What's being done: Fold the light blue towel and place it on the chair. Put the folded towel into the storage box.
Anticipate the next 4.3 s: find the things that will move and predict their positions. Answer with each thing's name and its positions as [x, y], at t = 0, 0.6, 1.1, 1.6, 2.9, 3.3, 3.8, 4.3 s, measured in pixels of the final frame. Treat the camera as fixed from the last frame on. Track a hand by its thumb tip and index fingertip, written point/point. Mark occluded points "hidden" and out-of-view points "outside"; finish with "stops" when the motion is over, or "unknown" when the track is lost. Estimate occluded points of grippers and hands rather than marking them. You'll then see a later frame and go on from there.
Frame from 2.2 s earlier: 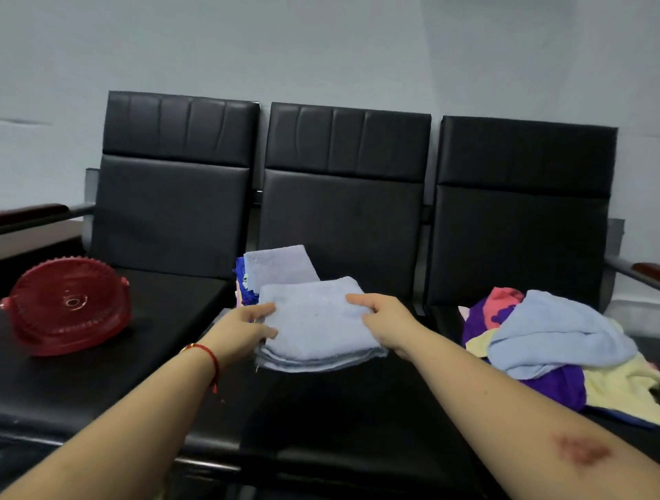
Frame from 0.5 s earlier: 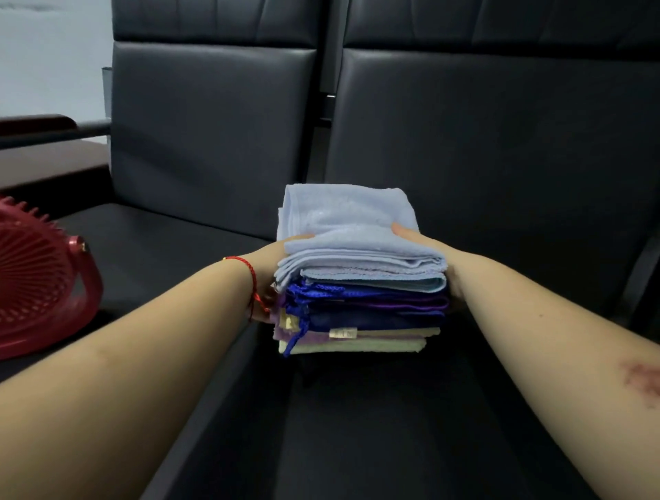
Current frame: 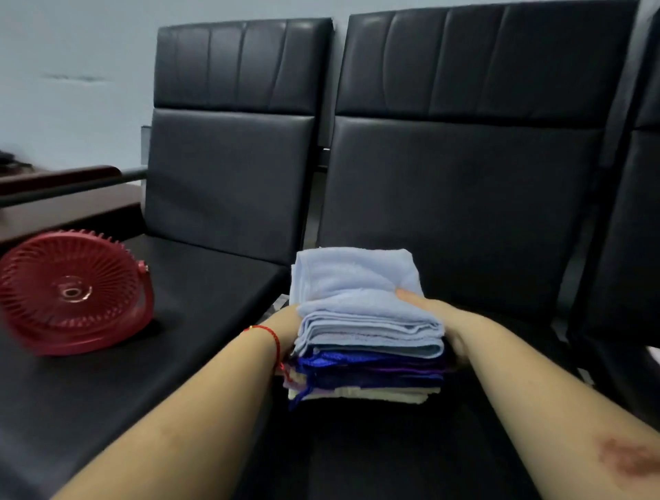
folded light blue towel: hidden [450, 461] [457, 491] [457, 491] outside [557, 446] [556, 321] hidden
stack of folded towels: hidden outside outside outside outside outside [548, 378] hidden

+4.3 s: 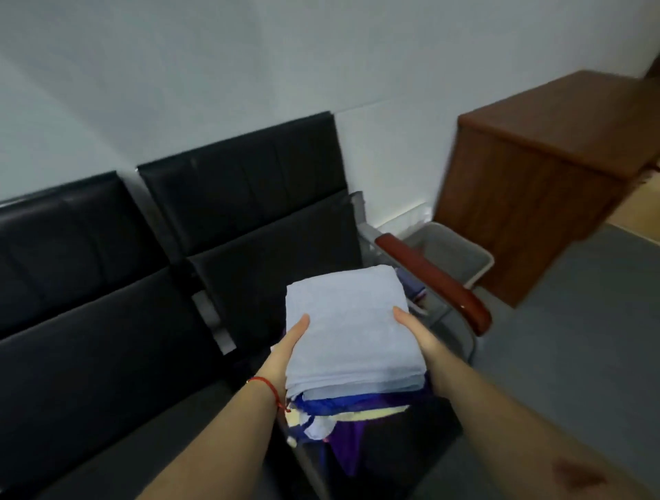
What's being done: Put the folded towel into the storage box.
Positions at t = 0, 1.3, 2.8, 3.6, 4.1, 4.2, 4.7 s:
folded light blue towel: [352, 330] outside [456, 205] [440, 257] [433, 264] stops
stack of folded towels: [355, 363] outside [459, 213] [442, 263] [435, 269] stops
left hand: [313, 316]/[319, 347] outside [442, 203]/[448, 208] [433, 257]/[435, 263] [429, 256]/[427, 269] [430, 252]/[426, 264] [446, 204]/[444, 214]
right hand: [379, 307]/[382, 327] outside [469, 191]/[461, 203] [447, 247]/[446, 253] [435, 252]/[439, 258] [435, 247]/[439, 254] [455, 199]/[455, 208]

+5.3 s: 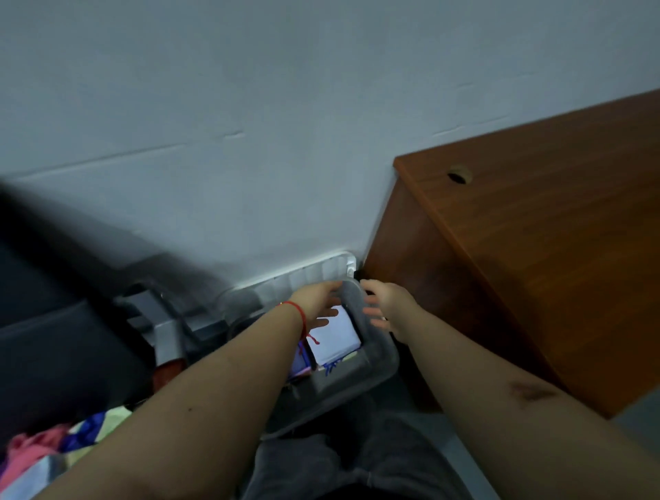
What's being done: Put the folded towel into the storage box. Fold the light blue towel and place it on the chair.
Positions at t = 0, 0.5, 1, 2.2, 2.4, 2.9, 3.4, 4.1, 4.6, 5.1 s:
light blue towel: [33, 480] [33, 480] [33, 480] [33, 480] [33, 480] outside outside outside outside outside
left hand: [341, 284]/[345, 294] [346, 348]/[347, 353] [309, 460]/[310, 458] outside outside outside outside unknown
right hand: [360, 282]/[360, 289] [404, 350]/[398, 345] [377, 463]/[377, 467] outside outside outside outside unknown

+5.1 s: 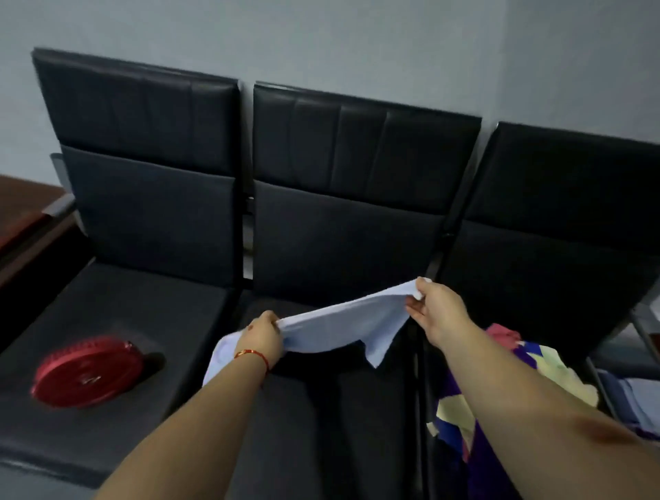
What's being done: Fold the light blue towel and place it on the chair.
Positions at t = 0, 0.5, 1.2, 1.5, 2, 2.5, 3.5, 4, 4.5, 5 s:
light blue towel: [325, 328] [280, 360] [307, 376] [312, 406] [300, 474] [297, 470] outside outside outside outside
left hand: [268, 329]/[275, 325] [321, 341]/[318, 338] [330, 383]/[334, 368] [324, 437]/[321, 445] [262, 477]/[258, 479] [269, 453]/[278, 449] outside outside outside outside
right hand: [415, 281]/[413, 282] [350, 370]/[348, 362] [353, 418]/[365, 405] [367, 436]/[375, 420] outside [300, 473]/[298, 474] outside outside outside outside

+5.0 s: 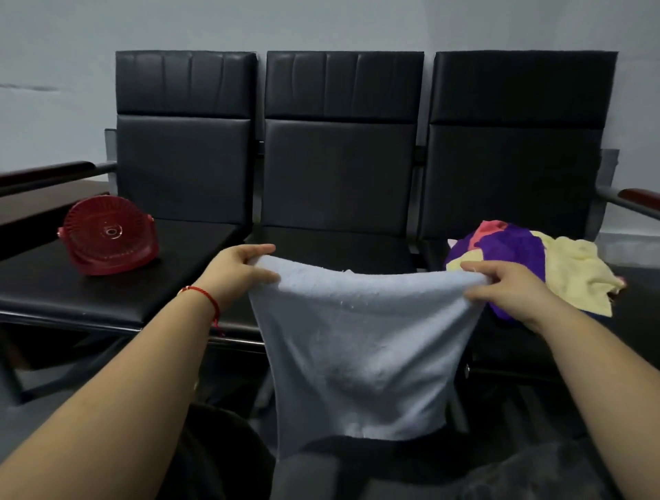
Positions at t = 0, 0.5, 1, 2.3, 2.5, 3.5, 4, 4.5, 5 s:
light blue towel: [363, 345] [360, 342] [356, 398] [337, 295] [337, 295] [337, 294] [330, 296] [328, 302] [326, 306]
left hand: [278, 277]/[279, 248] [256, 254]/[259, 265] [257, 293]/[250, 307] [305, 254]/[293, 248] [301, 250]/[295, 260] [268, 315]/[249, 319] [238, 268]/[235, 273] [232, 324]/[225, 337] [232, 317]/[228, 334]
right hand: [466, 294]/[458, 266] [455, 273]/[447, 278] [459, 296]/[464, 316] [365, 253]/[372, 247] [363, 258]/[373, 265] [432, 319]/[429, 319] [412, 272]/[409, 276] [418, 333]/[419, 343] [412, 343]/[410, 360]

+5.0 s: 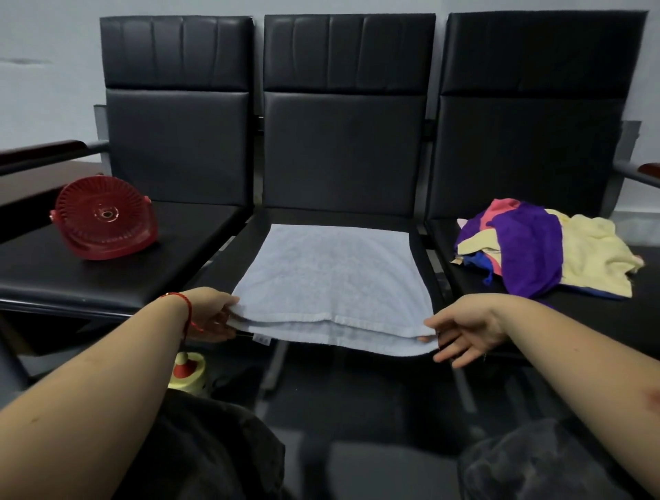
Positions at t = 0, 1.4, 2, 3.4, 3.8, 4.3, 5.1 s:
light blue towel: [335, 289] [368, 239] [358, 303] [346, 273] [346, 272] [346, 278] [300, 279]
left hand: [239, 302]/[235, 319] [191, 77]/[202, 58] [255, 216]/[258, 201] [252, 286]/[252, 277] [257, 294]/[253, 299] [263, 300]/[256, 302] [266, 271]/[260, 297]
right hand: [427, 326]/[425, 344] [553, 100]/[582, 77] [463, 228]/[458, 217] [440, 283]/[432, 277] [431, 294]/[442, 302] [433, 270]/[444, 267] [284, 263]/[283, 261]

